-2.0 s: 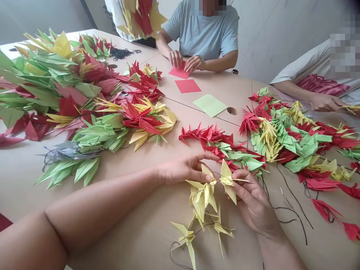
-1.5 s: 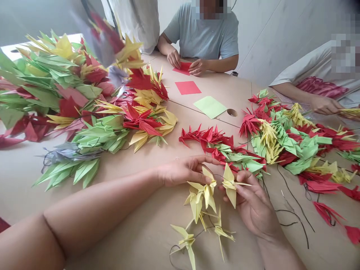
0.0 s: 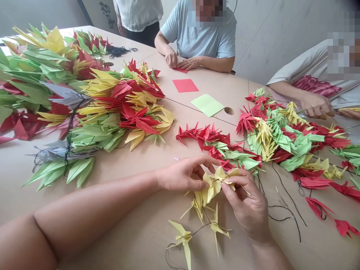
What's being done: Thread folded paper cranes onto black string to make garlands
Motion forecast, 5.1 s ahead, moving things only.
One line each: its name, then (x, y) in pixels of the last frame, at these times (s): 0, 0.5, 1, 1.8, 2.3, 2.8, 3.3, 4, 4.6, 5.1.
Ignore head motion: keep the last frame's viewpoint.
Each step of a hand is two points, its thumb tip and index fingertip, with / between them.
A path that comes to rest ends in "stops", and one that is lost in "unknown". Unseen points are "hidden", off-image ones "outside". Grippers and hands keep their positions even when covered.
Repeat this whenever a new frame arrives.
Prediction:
yellow paper crane garland on black string: (205, 198) (204, 197) (204, 195) (200, 194) (198, 195) (198, 196) (199, 195) (201, 198) stops
left hand: (210, 187)/(223, 167) (202, 181)/(216, 167) (214, 183)/(211, 177) (206, 179)/(209, 173) (211, 176)/(209, 166) (208, 176)/(213, 161) (212, 173)/(213, 163) (199, 178)/(214, 165) (212, 177)/(216, 165) (200, 173)/(211, 160)
right hand: (223, 184)/(225, 183) (232, 179)/(234, 180) (217, 187)/(219, 180) (215, 184)/(216, 173) (225, 178)/(222, 178) (216, 187)/(214, 180) (219, 182)/(214, 182) (227, 179)/(224, 179) (218, 188)/(208, 188) (215, 186)/(208, 187)

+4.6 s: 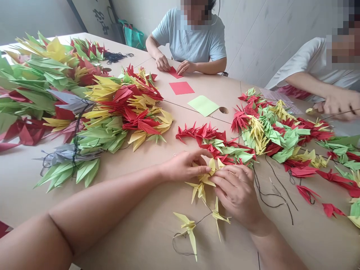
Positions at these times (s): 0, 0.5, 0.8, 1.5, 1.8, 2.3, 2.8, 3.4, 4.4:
left hand: (211, 170)/(214, 159) (200, 168)/(210, 156) (199, 162)/(207, 155) (194, 185)/(194, 180) (199, 183)/(196, 177) (201, 185)/(199, 175) (200, 184)/(199, 175) (200, 170)/(195, 166) (191, 225)/(193, 215)
right hand: (217, 180)/(208, 180) (215, 179)/(208, 180) (214, 179)/(207, 177) (214, 193)/(216, 197) (211, 191)/(212, 198) (209, 188)/(212, 199) (209, 186)/(212, 197) (219, 197)/(212, 190) (219, 193)/(219, 197)

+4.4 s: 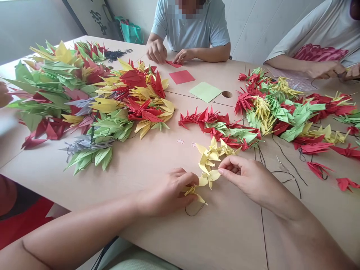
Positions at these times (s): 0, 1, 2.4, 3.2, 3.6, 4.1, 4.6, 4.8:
left hand: (195, 197)/(197, 189) (185, 191)/(198, 191) (186, 201)/(202, 200) (187, 201)/(199, 202) (187, 206)/(199, 207) (185, 206)/(198, 210) (188, 199)/(198, 199) (195, 198)/(201, 199)
right hand: (220, 169)/(221, 173) (228, 172)/(229, 173) (215, 191)/(206, 185) (217, 174)/(215, 182) (217, 174)/(215, 180) (219, 174)/(217, 179) (215, 187)/(212, 187) (195, 217)/(186, 219)

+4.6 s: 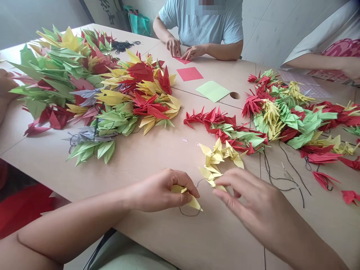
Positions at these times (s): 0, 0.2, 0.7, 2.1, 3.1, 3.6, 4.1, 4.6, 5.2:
yellow paper crane garland on black string: (211, 168) (212, 168) (214, 167) (209, 163) (204, 164) (204, 165) (203, 166) (200, 165) (206, 159)
left hand: (191, 200)/(201, 200) (198, 200)/(204, 201) (201, 193)/(206, 197) (191, 186)/(194, 185) (197, 150)/(195, 144) (203, 139)/(198, 142) (209, 143)/(209, 139) (208, 139)/(207, 140) (210, 137)/(206, 138)
right hand: (220, 190)/(216, 190) (199, 219)/(188, 220) (202, 205)/(192, 212) (185, 258)/outside (237, 170)/(237, 168) (214, 155)/(215, 160) (217, 143)/(218, 149) (220, 143)/(217, 146) (226, 143)/(222, 144)

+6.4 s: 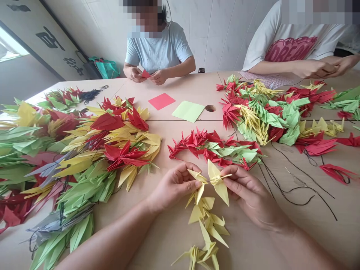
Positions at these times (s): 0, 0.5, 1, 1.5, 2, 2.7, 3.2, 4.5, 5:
yellow paper crane garland on black string: (205, 213) (205, 218) (213, 216) (209, 210) (206, 211) (210, 203) (199, 196) (200, 199) (205, 196)
left hand: (203, 183)/(199, 175) (211, 199)/(204, 175) (210, 203)/(213, 182) (202, 179)/(199, 184) (206, 186)/(201, 187) (213, 213)/(213, 169) (205, 185)/(206, 183) (209, 191)/(202, 184) (201, 184)/(207, 177)
right hand: (224, 178)/(222, 177) (213, 196)/(209, 189) (226, 179)/(226, 184) (228, 176)/(219, 172) (211, 201)/(209, 185) (226, 178)/(226, 181) (223, 181)/(220, 176) (210, 197)/(206, 191) (218, 188)/(216, 190)

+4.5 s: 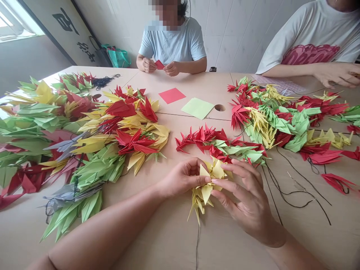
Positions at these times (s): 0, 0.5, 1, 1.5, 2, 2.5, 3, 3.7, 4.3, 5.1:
yellow paper crane garland on black string: (205, 187) (210, 185) (212, 185) (207, 191) (205, 191) (207, 207) (206, 195) (211, 204) (215, 188) (194, 184)
left hand: (215, 180)/(207, 175) (208, 174)/(213, 169) (214, 183)/(214, 167) (209, 179)/(209, 164) (207, 178)/(210, 165) (208, 175)/(210, 172) (210, 183)/(214, 174) (213, 191)/(213, 175) (206, 225)/(207, 213) (186, 202)/(189, 179)
right hand: (214, 187)/(212, 181) (222, 180)/(221, 181) (226, 176)/(226, 172) (212, 197)/(211, 199) (207, 207)/(204, 201) (217, 228)/(205, 218) (233, 176)/(225, 166) (226, 174)/(223, 165) (229, 173)/(225, 164) (225, 177)/(219, 167)

